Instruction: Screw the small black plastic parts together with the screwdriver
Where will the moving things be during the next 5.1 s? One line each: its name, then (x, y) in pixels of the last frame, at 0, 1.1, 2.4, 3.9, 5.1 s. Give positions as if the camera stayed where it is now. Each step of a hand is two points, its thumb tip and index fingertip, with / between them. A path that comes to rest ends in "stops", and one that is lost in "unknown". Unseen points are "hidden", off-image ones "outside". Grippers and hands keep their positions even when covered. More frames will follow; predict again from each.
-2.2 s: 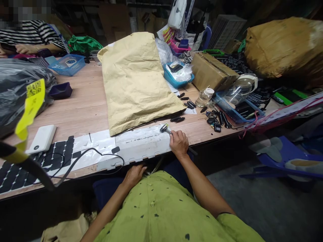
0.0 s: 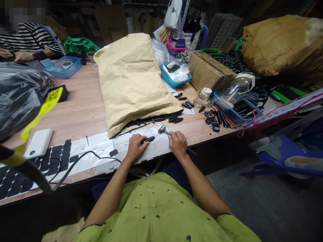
small metal hammer: (166, 132) (157, 141) (165, 133) (163, 135) (162, 136)
left hand: (147, 142)/(148, 140) (148, 142)/(150, 139) (151, 171)/(152, 173) (147, 141)/(148, 139) (149, 141)/(149, 139)
right hand: (170, 136)/(168, 133) (161, 144)/(157, 142) (169, 137)/(167, 134) (167, 138)/(163, 137) (166, 139)/(162, 139)

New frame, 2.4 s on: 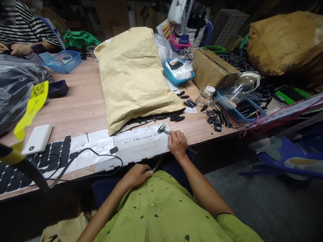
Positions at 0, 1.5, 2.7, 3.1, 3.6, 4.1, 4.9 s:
small metal hammer: (166, 131) (164, 134) (163, 134) (160, 136) (156, 139) (162, 136) (172, 128)
left hand: (151, 169)/(151, 170) (148, 139)/(148, 137) (149, 139)/(150, 137) (150, 138)/(150, 136) (150, 139)/(151, 137) (150, 139)/(151, 136) (145, 134)/(145, 142)
right hand: (169, 135)/(167, 132) (168, 137)/(163, 135) (167, 137)/(162, 137) (165, 139)/(160, 138) (161, 141)/(157, 140) (166, 139)/(162, 138) (175, 133)/(174, 130)

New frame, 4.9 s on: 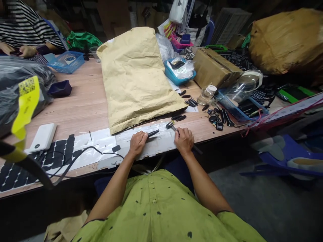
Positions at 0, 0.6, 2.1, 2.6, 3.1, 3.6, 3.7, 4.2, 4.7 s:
small metal hammer: (173, 128) (172, 127) (170, 128) (172, 128) (165, 133) (160, 138) (159, 138) (167, 130) (169, 130)
small black plastic part: (152, 133) (158, 166) hidden hidden hidden hidden hidden hidden hidden
left hand: (146, 133)/(146, 141) (154, 164)/(154, 167) (159, 121)/(159, 120) (150, 140)/(150, 138) (151, 140)/(151, 137) (151, 140)/(152, 137) (151, 140)/(152, 138) (151, 139)/(152, 137) (148, 135)/(150, 140)
right hand: (177, 132)/(175, 130) (176, 131)/(175, 129) (174, 132)/(173, 130) (175, 132)/(174, 130) (170, 137)/(166, 134) (164, 143)/(159, 140) (163, 143)/(158, 140) (172, 134)/(169, 132) (172, 134)/(171, 131)

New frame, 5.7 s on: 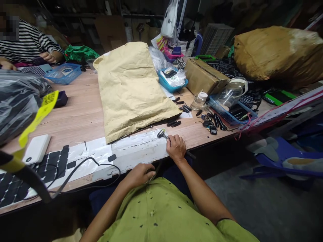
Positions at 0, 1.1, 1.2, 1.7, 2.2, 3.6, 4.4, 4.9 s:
small metal hammer: (165, 136) (162, 136) (162, 137) (161, 136) (163, 136) (155, 143) (164, 137) (164, 137)
left hand: (153, 172)/(155, 171) (145, 127)/(148, 122) (145, 127)/(148, 122) (149, 130)/(152, 128) (148, 145)/(148, 142) (149, 146)/(151, 143) (148, 145)/(148, 153) (146, 173)/(147, 176)
right hand: (168, 139)/(167, 137) (166, 141)/(165, 138) (166, 140)/(165, 138) (165, 140)/(164, 138) (166, 140)/(165, 138) (160, 146)/(157, 145) (168, 141)/(167, 138) (168, 141)/(167, 138)

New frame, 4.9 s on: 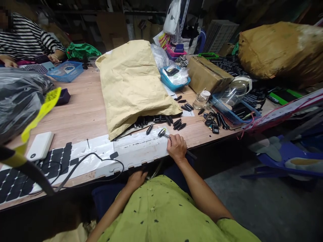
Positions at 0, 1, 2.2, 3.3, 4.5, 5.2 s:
small black plastic part: (149, 129) (150, 141) (151, 142) hidden hidden hidden
left hand: (148, 171)/(148, 174) (147, 144)/(148, 142) (149, 144)/(150, 142) (144, 171)/(146, 170) (167, 123)/(168, 126) (146, 145)/(147, 141)
right hand: (170, 139)/(168, 136) (169, 139)/(167, 136) (166, 143)/(162, 141) (169, 139)/(168, 136) stops

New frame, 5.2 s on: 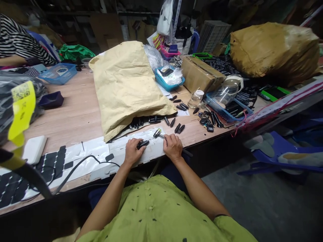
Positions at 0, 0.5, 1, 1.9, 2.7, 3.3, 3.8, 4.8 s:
small metal hammer: (161, 136) (158, 139) (156, 142) (155, 143) (160, 136) (159, 136) (157, 136) (157, 138)
small black plastic part: (143, 144) (145, 144) (146, 144) (147, 144) (147, 141) (158, 173) hidden hidden
left hand: (143, 146)/(143, 142) (145, 146)/(145, 143) (146, 146)/(147, 143) (147, 147)/(148, 143) (144, 142)/(147, 144) (154, 171)/(157, 173) (152, 177)/(152, 179) (163, 128)/(167, 128)
right hand: (165, 139)/(163, 136) (163, 142)/(159, 140) (160, 146)/(155, 141) (160, 147)/(154, 143) (165, 140)/(161, 136) (164, 140)/(160, 136) (162, 140)/(159, 136) (159, 141)/(157, 137)

